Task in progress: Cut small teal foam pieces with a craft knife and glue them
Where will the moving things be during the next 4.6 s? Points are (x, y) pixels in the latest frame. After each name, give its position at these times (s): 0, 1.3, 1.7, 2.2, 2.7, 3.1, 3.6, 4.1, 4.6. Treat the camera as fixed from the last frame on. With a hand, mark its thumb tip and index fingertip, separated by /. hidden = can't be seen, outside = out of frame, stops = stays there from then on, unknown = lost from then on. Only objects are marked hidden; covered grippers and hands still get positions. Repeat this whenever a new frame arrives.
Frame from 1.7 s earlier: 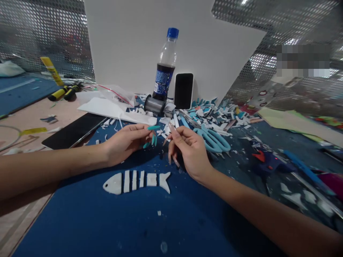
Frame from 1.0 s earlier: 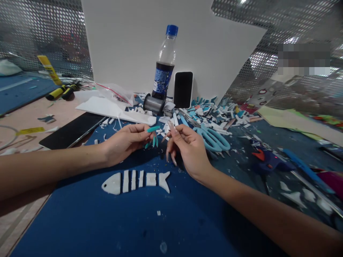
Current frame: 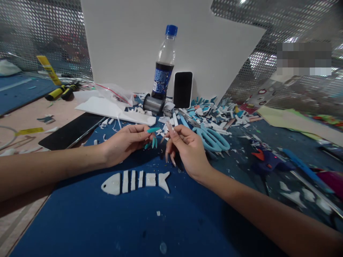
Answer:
thin clear fishing line: (163, 131) (163, 131) (164, 131) (162, 131) (158, 131) (160, 129) (174, 120) (175, 125) hidden
left hand: (153, 133)/(151, 139) (154, 133)/(151, 138) (154, 133)/(151, 137) (153, 132)/(151, 136) (153, 131)/(149, 139) (145, 122)/(140, 133) (165, 103)/(162, 114) (166, 126)/(161, 131) (155, 169)/(150, 169)
right hand: (168, 128)/(167, 138) (169, 128)/(168, 137) (169, 128)/(168, 138) (167, 129)/(167, 139) (163, 131)/(164, 144) (166, 130)/(164, 141) (180, 119)/(171, 133) (180, 124)/(177, 142) (187, 120)/(184, 138)

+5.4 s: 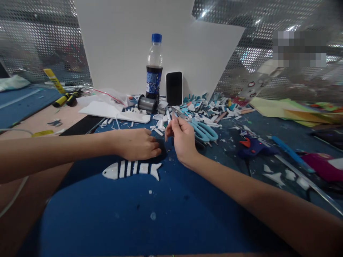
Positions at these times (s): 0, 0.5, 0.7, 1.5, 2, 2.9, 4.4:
thin clear fishing line: hidden (159, 129) (155, 129) (156, 133) (155, 126) (150, 123) (156, 130)
left hand: (154, 153)/(152, 157) (149, 130)/(144, 138) (151, 131)/(145, 138) (151, 135)/(144, 146) (144, 132)/(148, 135) (134, 119)/(135, 127) (149, 131)/(150, 136)
right hand: (172, 114)/(171, 129) (163, 124)/(163, 140) (159, 128)/(159, 142) (162, 117)/(169, 132) (158, 123)/(164, 135) (163, 122)/(167, 134) (162, 129)/(159, 141)

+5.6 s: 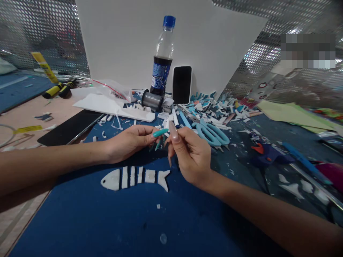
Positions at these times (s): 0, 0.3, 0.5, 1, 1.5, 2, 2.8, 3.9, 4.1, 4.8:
left hand: (162, 135)/(163, 142) (163, 136)/(162, 142) (163, 136)/(162, 143) (162, 135)/(159, 141) (162, 135)/(164, 140) (161, 135)/(163, 141) (162, 134)/(158, 140) (151, 127)/(148, 136) (151, 128)/(149, 136) (151, 130)/(151, 134)
right hand: (173, 135)/(169, 147) (174, 135)/(170, 147) (173, 135)/(168, 147) (171, 135)/(171, 151) (172, 134)/(170, 148) (172, 134)/(169, 146) (168, 133)/(170, 152) (168, 127)/(167, 144) (167, 128)/(163, 144) (165, 127)/(169, 144)

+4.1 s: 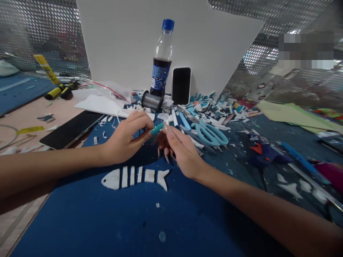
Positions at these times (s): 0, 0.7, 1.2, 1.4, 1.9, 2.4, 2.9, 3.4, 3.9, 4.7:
left hand: (151, 129)/(149, 136) (150, 130)/(150, 134) (156, 142)/(149, 143) (150, 144)/(151, 145) (155, 138)/(150, 144) (156, 128)/(151, 137) (159, 133)/(157, 142) (160, 134)/(158, 141) (161, 133)/(160, 140) (158, 128)/(157, 137)
right hand: (166, 128)/(162, 144) (164, 127)/(168, 144) (171, 123)/(174, 140) (170, 122)/(173, 139) (170, 121)/(173, 138) (171, 129)/(173, 142) (169, 135)/(173, 148) (167, 136)/(171, 148) (165, 134)/(172, 147) (162, 124)/(164, 138)

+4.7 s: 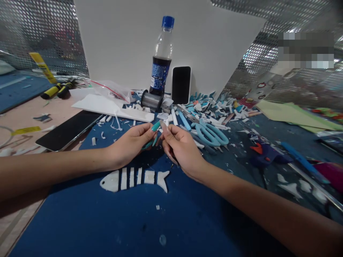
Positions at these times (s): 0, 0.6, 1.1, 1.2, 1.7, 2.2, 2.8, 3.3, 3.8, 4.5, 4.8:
left hand: (158, 128)/(157, 138) (158, 128)/(156, 138) (162, 131)/(152, 141) (162, 131)/(153, 141) (157, 126)/(151, 138) (156, 128)/(150, 141) (157, 131)/(152, 141) (157, 131)/(153, 142) (157, 131)/(152, 143) (157, 131)/(155, 142) (155, 129)/(154, 139)
right hand: (162, 125)/(164, 138) (159, 128)/(162, 142) (159, 127)/(162, 141) (160, 126)/(163, 141) (168, 121)/(168, 137) (166, 125)/(169, 140) (165, 128)/(167, 142) (164, 127)/(167, 141) (164, 128)/(168, 143) (161, 128)/(165, 144) (159, 128)/(162, 145)

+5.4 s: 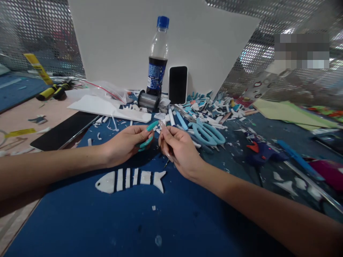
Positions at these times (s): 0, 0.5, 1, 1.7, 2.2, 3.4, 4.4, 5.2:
left hand: (153, 130)/(151, 140) (153, 130)/(149, 142) (155, 130)/(153, 138) (154, 130)/(152, 138) (154, 130)/(152, 138) (156, 132)/(151, 142) (145, 129)/(136, 139) (143, 125)/(136, 136)
right hand: (162, 125)/(163, 141) (162, 125)/(165, 141) (163, 125)/(166, 141) (161, 127)/(164, 144) (161, 127)/(165, 143) (158, 130)/(165, 144) (158, 129)/(153, 138) (156, 128)/(159, 146)

